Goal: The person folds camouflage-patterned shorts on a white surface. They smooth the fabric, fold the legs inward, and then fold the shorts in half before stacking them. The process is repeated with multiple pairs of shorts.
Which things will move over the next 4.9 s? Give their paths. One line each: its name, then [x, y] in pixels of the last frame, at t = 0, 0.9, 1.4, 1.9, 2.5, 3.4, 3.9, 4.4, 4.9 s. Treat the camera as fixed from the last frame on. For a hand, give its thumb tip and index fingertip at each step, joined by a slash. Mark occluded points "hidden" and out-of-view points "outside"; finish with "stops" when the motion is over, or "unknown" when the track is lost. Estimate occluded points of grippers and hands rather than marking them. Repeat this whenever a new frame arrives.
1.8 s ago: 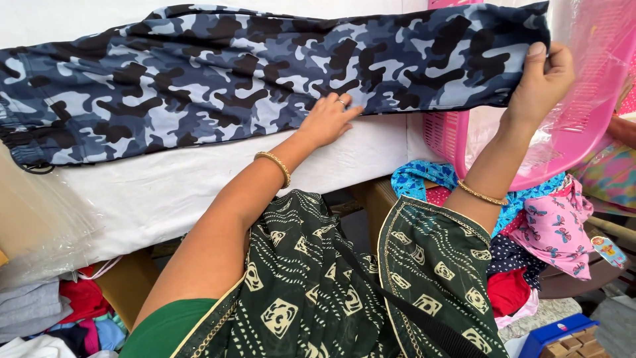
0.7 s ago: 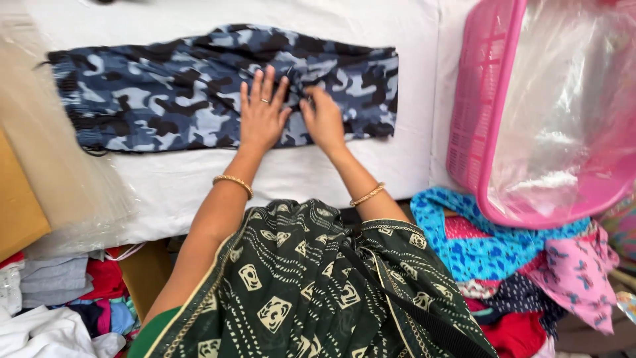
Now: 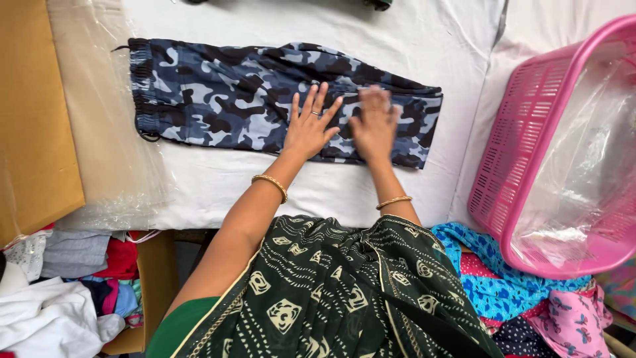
blue camouflage pants: [283, 101] [292, 99] [294, 104] [287, 106] [286, 107] [241, 89] [232, 91] [299, 90] [299, 97]
left hand: [338, 129]/[340, 96] [168, 106]/[143, 97] [251, 111]/[246, 83] [292, 112]/[289, 88] [308, 130]/[308, 100] [204, 82]/[191, 53] [165, 87]/[125, 70] [237, 87]/[219, 68] [291, 88]/[286, 55]
right hand: [356, 115]/[369, 89] [323, 114]/[330, 88] [325, 117]/[342, 101] [311, 113]/[314, 103] [422, 114]/[438, 104] [294, 130]/[291, 123] [294, 103]/[298, 93] [333, 106]/[344, 87] [323, 81]/[344, 56]

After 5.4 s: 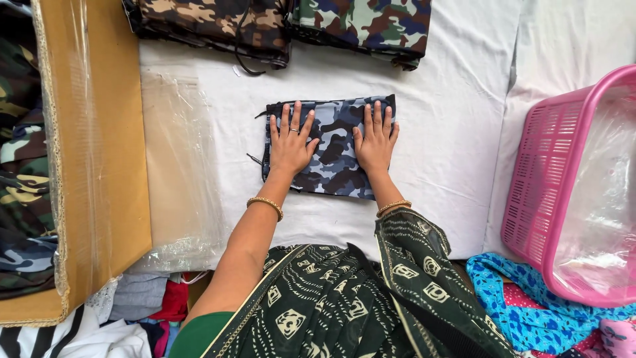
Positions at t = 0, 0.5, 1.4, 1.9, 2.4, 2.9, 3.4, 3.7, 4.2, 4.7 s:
blue camouflage pants: [331, 146] [332, 137] [222, 10] outside outside outside [209, 26] stops
blue camouflage pants with black tag: hidden hidden [26, 51] [26, 51] [26, 51] [26, 51] [26, 51] [26, 51] [26, 51] outside
left hand: [318, 139]/[312, 110] [293, 147]/[285, 121] [156, 33]/outside outside outside unknown
right hand: [355, 127]/[368, 105] [366, 150]/[381, 129] [264, 25]/outside outside outside outside [334, 52]/[345, 18] [324, 139]/[328, 111] [328, 201]/[333, 177] [332, 198]/[336, 175]

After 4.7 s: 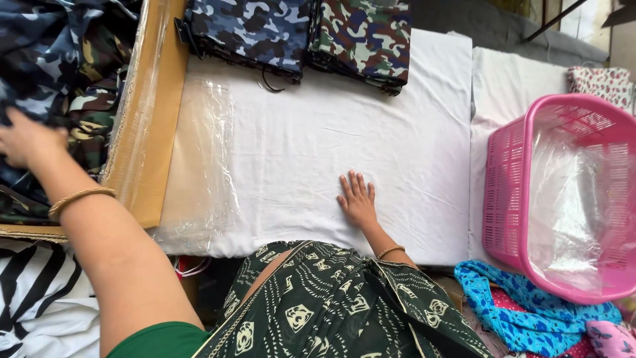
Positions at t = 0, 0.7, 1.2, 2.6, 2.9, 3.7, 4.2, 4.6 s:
blue camouflage pants with black tag: [35, 75] [147, 79] [315, 162] [387, 167] [373, 169] [374, 164] [371, 163] [381, 165]
left hand: [58, 127]/[13, 111] [347, 173]/[349, 168] [309, 184]/[314, 150] [340, 172]/[327, 152] [318, 159]/[317, 153] [302, 153]/[303, 150] [313, 162]/[311, 153] [332, 163]/[337, 158]
right hand: [338, 195]/[342, 175] [315, 185]/[330, 151] [428, 172]/[436, 164] [329, 218]/[328, 199] [329, 202]/[328, 185] [380, 193]/[376, 184] [352, 189]/[358, 184] [369, 171]/[364, 167]

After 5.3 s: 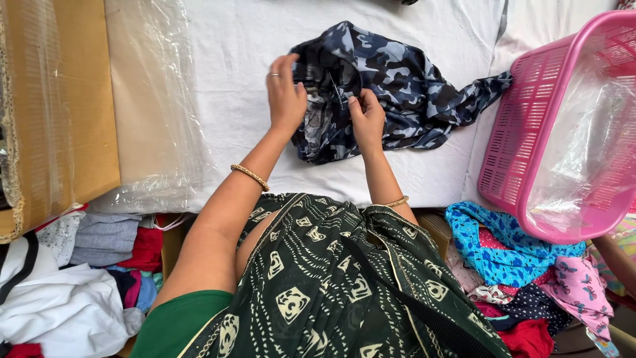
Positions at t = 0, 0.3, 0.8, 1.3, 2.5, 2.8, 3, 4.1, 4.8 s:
blue camouflage pants with black tag: [383, 92] [377, 93] [372, 88] [375, 88] [399, 95] [355, 82] [348, 76] [295, 67] [293, 82]
left hand: [305, 88]/[297, 60] [312, 103]/[316, 90] [248, 72]/[246, 52] [311, 19]/[304, 5] [310, 87]/[320, 70] [234, 54]/[242, 41] [206, 52]/[208, 40] [140, 30]/[129, 16] [124, 33]/[108, 17]
right hand: [350, 98]/[350, 98] [339, 101]/[340, 99] [301, 159]/[297, 141] [304, 156]/[295, 143] [337, 107]/[340, 85] [406, 120]/[401, 115] [433, 131]/[428, 124] [427, 128]/[428, 120] [455, 121]/[449, 110]

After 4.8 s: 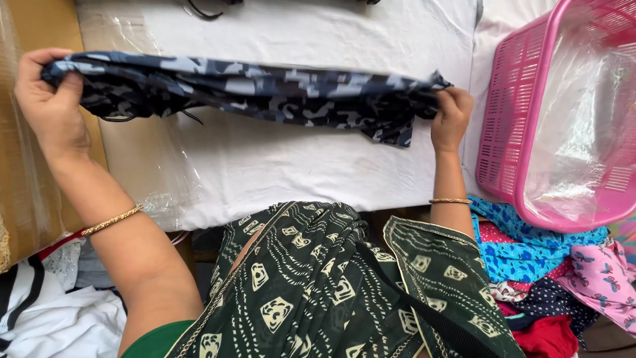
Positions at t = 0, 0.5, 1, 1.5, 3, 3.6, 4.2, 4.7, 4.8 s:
blue camouflage pants with black tag: [253, 92] [238, 83] [285, 130] [303, 90] [311, 84] [308, 85] [304, 75] [312, 87] [314, 86]
left hand: [81, 68]/[63, 56] [62, 72]/[42, 64] [106, 86]/[93, 66] [164, 76]/[139, 71] [227, 37]/[238, 15] [187, 65]/[195, 56] [146, 48]/[149, 41] [174, 92]/[178, 75] [175, 89]/[180, 73]
right hand: [435, 109]/[427, 99] [378, 119]/[379, 112] [484, 117]/[484, 120] [437, 102]/[455, 92] [403, 63]/[405, 48] [399, 79]/[402, 66] [461, 90]/[466, 84] [470, 90]/[472, 78] [467, 93]/[469, 82]

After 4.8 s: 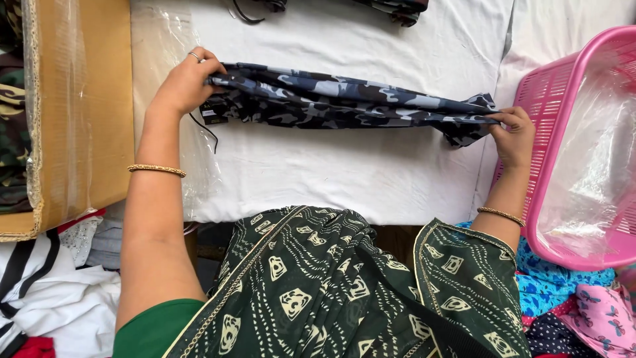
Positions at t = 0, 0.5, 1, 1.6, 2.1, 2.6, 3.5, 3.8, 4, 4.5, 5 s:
blue camouflage pants with black tag: [343, 100] [334, 101] [340, 111] [336, 98] [336, 98] [336, 98] [340, 103] [354, 110] [360, 107] [366, 103] [354, 102]
left hand: [214, 89]/[220, 74] [199, 91]/[195, 80] [207, 67]/[196, 43] [277, 65]/[271, 49] [307, 94]/[302, 64] [232, 84]/[207, 64] [344, 146]/[348, 140] [378, 138]/[387, 110] [388, 142]/[392, 100] [412, 147]/[419, 109] [404, 132]/[398, 106]
right hand: [486, 123]/[488, 113] [492, 138]/[492, 128] [473, 116]/[478, 113] [400, 104]/[403, 84] [385, 102]/[403, 83] [377, 101]/[392, 80] [491, 147]/[505, 152] [518, 131]/[540, 123] [541, 128]/[557, 120] [545, 127]/[548, 131] [483, 159]/[484, 159]

